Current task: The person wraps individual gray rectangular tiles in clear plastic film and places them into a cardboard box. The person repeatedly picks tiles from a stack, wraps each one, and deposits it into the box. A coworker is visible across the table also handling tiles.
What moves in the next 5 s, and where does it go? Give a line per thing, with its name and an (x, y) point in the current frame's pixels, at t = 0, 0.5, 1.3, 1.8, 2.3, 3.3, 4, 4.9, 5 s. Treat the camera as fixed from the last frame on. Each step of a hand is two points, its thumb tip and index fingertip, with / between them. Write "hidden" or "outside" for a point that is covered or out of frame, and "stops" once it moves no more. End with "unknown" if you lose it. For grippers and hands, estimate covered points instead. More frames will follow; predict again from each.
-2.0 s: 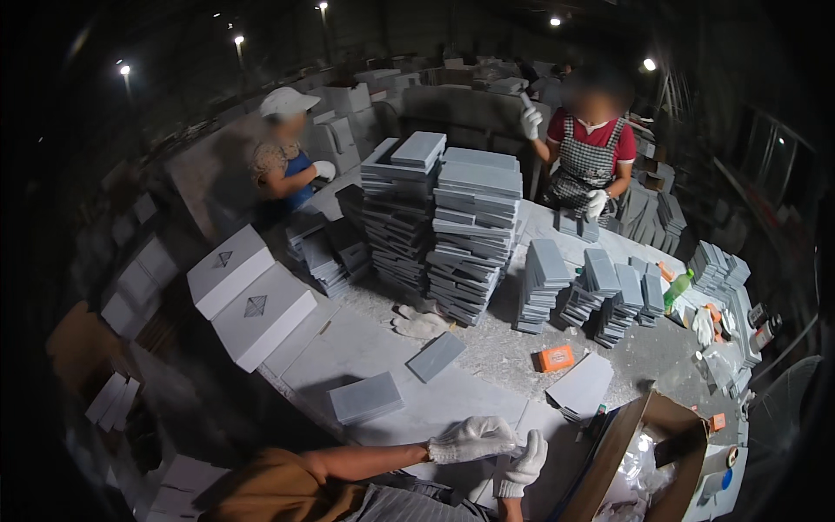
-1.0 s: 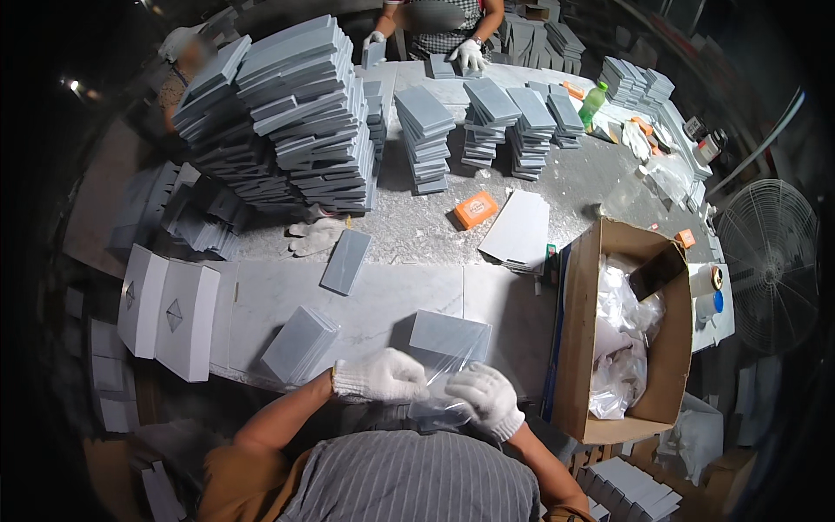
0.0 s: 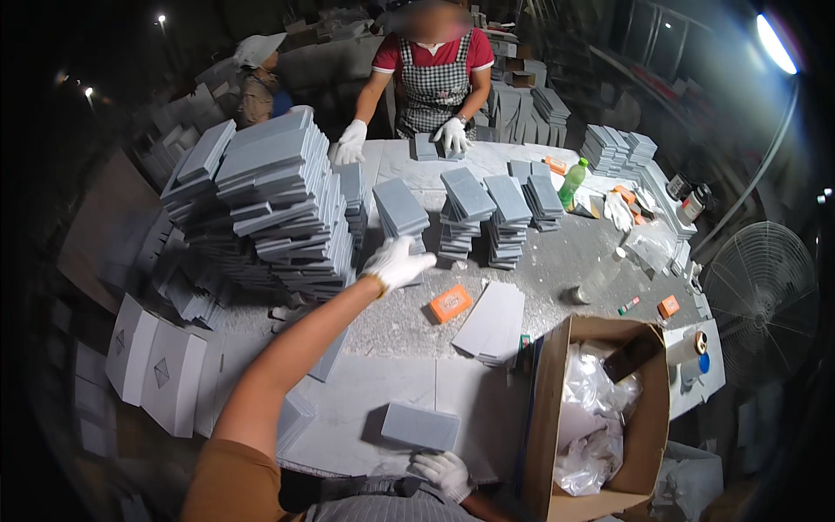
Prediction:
clear plastic film sheet: (402, 467) (399, 466) (393, 464) (397, 465) (407, 464) (423, 402) (420, 406) (431, 388) (421, 391)
small bunch of gray tiles: (399, 205) (392, 195) (421, 425) stops
small bunch of gray tiles: hidden hidden (396, 215) (396, 215) (396, 215) (396, 215) (392, 205) (412, 402) (411, 420)
left hand: (428, 263)/(404, 244) (418, 214)/(381, 202) (389, 438)/(416, 409) (398, 439)/(432, 424) (392, 440)/(399, 388) (407, 393)/(400, 390) (420, 222)/(377, 202) (390, 428)/(410, 387) (385, 442)/(410, 406)
right hand: (425, 473)/(414, 463) (426, 468)/(419, 457) (422, 471)/(416, 463) (423, 469)/(418, 462) (428, 464)/(427, 454) (450, 392)/(448, 399) (446, 405)/(443, 412) (449, 397)/(449, 409) (447, 395)/(446, 406)

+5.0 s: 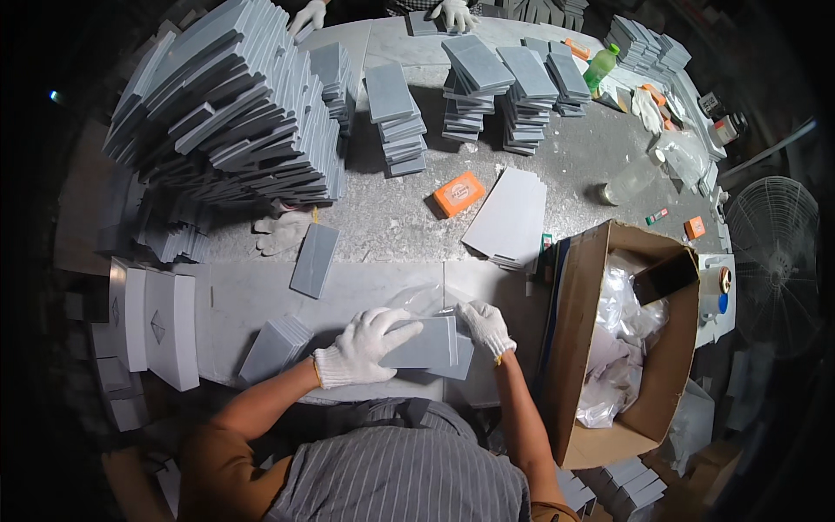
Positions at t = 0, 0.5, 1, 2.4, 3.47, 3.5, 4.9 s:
clear plastic film sheet: (428, 299) (439, 308) (433, 304) (421, 360) (427, 376) (426, 375) (419, 358)
stack of gray tiles: (449, 365) (449, 365) (449, 365) (422, 370) (429, 369) (429, 368) (425, 356)
small bunch of gray tiles: (417, 343) (388, 304) (437, 355) (423, 358) (428, 366) (428, 365) (421, 353)
left hand: (389, 368)/(415, 324) (370, 336)/(382, 292) (404, 369)/(441, 348) (378, 343)/(385, 337) (413, 369)/(431, 331) (413, 369)/(431, 331) (406, 342)/(394, 300)
right hand: (458, 303)/(457, 316) (458, 303)/(459, 318) (457, 302)/(458, 317) (449, 385)/(447, 373) (441, 375)/(448, 334) (441, 375)/(448, 334) (457, 352)/(487, 326)

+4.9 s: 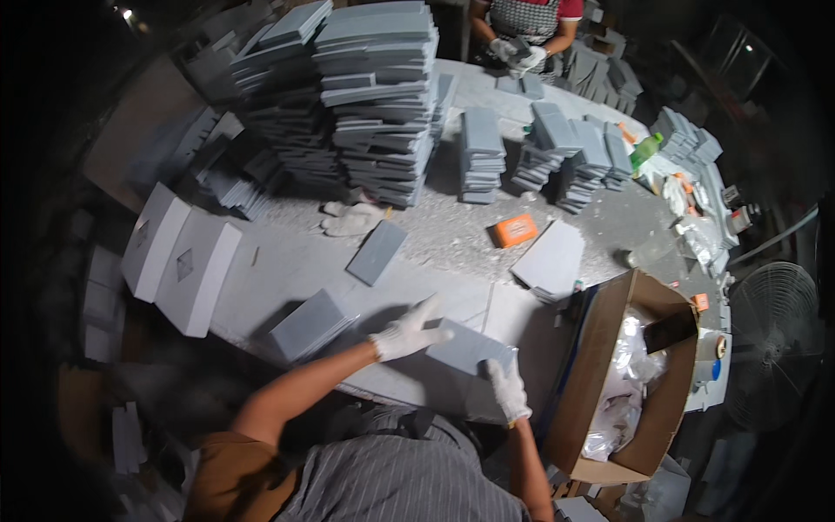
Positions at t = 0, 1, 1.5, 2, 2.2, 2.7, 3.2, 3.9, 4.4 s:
clear plastic film sheet: (471, 348) (373, 350) stops
stack of gray tiles: (470, 354) (372, 354) (370, 358) (360, 355) stops
small bunch of gray tiles: (470, 347) (367, 353) (365, 357) (357, 354) stops
gray rectangular tile: hidden hidden hidden hidden (219, 182) (213, 169) (384, 245) stops
left hand: (451, 341)/(443, 305) (357, 352)/(350, 335) (351, 348)/(344, 335) (246, 208)/(235, 209) (246, 181)/(223, 185) (231, 174)/(216, 176) (376, 274)/(378, 234) (449, 372)/(454, 366) (491, 426)/(484, 420)
right hand: (489, 363)/(515, 350) (389, 352)/(415, 321) (387, 352)/(410, 318) (400, 352)/(421, 322) (461, 349)/(485, 330) (484, 367)/(504, 354) (479, 365)/(498, 352) (477, 375)/(488, 363) (601, 418)/(612, 418)

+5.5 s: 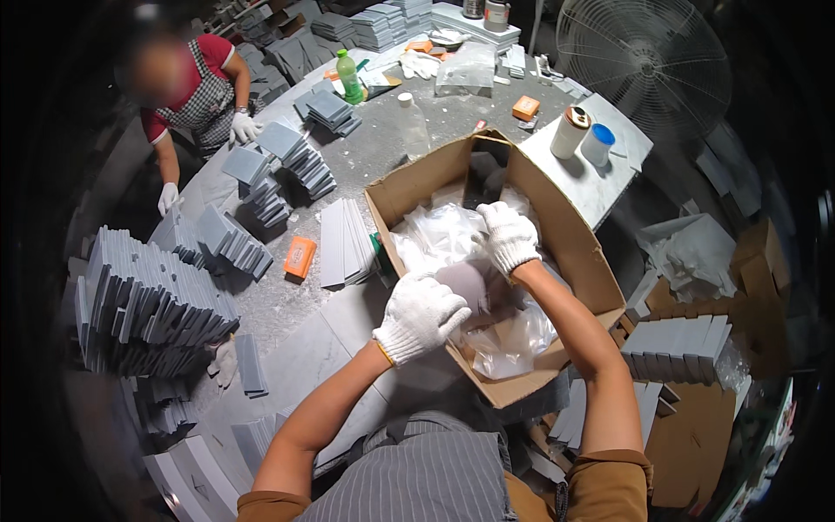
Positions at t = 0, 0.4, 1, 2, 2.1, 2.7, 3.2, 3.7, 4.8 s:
clear plastic film sheet: hidden hidden (441, 233) (465, 249) (462, 252) (453, 265) (446, 259) (307, 278) (326, 304)
bundle of clear plastic film: (444, 238) (444, 238) (434, 228) (455, 224) (454, 226) (436, 229) (424, 217) (372, 196) (406, 287)
left hand: (465, 314)/(456, 309) (467, 311)/(459, 307) (468, 236)/(466, 222) (470, 309)/(476, 289) (467, 320)/(476, 303) (449, 333)/(444, 324) (452, 334)/(450, 327) (236, 318)/(248, 310) (246, 285)/(256, 273)
right hand: (477, 230)/(484, 217) (488, 216)/(489, 215) (497, 200)/(510, 188) (494, 181)/(497, 178) (495, 186)/(498, 183) (497, 192)/(501, 187) (504, 186)/(507, 178) (506, 191)/(519, 179) (377, 293)/(357, 206)

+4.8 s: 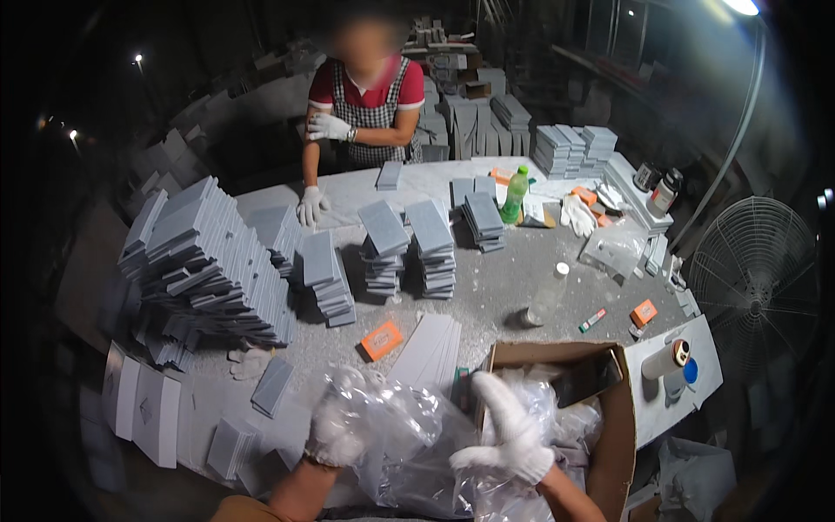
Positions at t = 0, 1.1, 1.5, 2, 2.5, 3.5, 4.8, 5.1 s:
clear plastic film sheet: (404, 444) (425, 401) (414, 398) (402, 421) (406, 421) (357, 418) (370, 424) (425, 475)
bundle of clear plastic film: (489, 489) (423, 464) (416, 457) (408, 474) (403, 475) (355, 476) (494, 457) (457, 481)
left hand: (338, 377)/(354, 375) (386, 408)/(391, 403) (379, 398)/(387, 391) (377, 423)/(386, 402) (369, 406)/(373, 392) (367, 393)/(372, 390) (268, 376)/(271, 376) (387, 439)/(387, 440)
right hand: (453, 459)/(483, 380) (440, 394)/(438, 390) (429, 397)/(425, 390) (427, 391)/(425, 397) (429, 390)/(445, 364) (395, 406)/(397, 392) (577, 434)/(577, 408) (473, 496)/(493, 434)

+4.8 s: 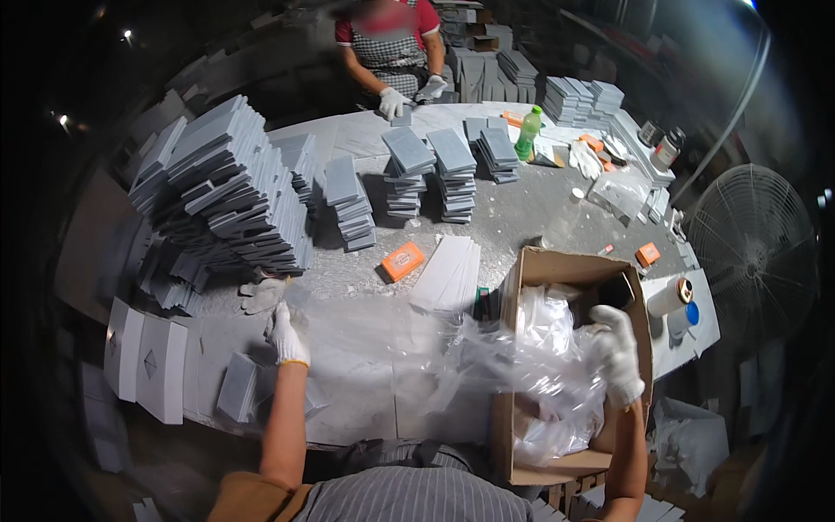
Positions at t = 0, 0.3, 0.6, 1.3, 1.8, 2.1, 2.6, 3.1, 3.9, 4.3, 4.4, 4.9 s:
clear plastic film sheet: (391, 350) (455, 394) (490, 392) (452, 352) (383, 359) (389, 376) (372, 381) (320, 404) (338, 393) (356, 364) (349, 361) (370, 399)
bundle of clear plastic film: (528, 365) (486, 400) (498, 417) (580, 342) (554, 319) (544, 349) (538, 330) (537, 321) stops
left hand: (287, 302)/(289, 303) (413, 359)/(413, 360) (490, 389)/(491, 387) (333, 300)/(340, 297) (232, 311)/(237, 311) (266, 322)/(270, 327) (223, 320)/(228, 323) (177, 333)/(185, 333) (328, 306)/(335, 305) (364, 268)/(371, 264) (349, 270)/(355, 266) (421, 351)/(426, 337)
right hand: (607, 338)/(603, 317) (506, 412)/(525, 343) (492, 423)/(516, 352) (648, 339)/(650, 330) (598, 306)/(592, 294) (522, 313)/(520, 297) (536, 295)/(542, 296) (524, 306)/(522, 291) (557, 362)/(552, 337) (523, 454)/(517, 426) (479, 474)/(473, 445) (410, 388)/(424, 373)

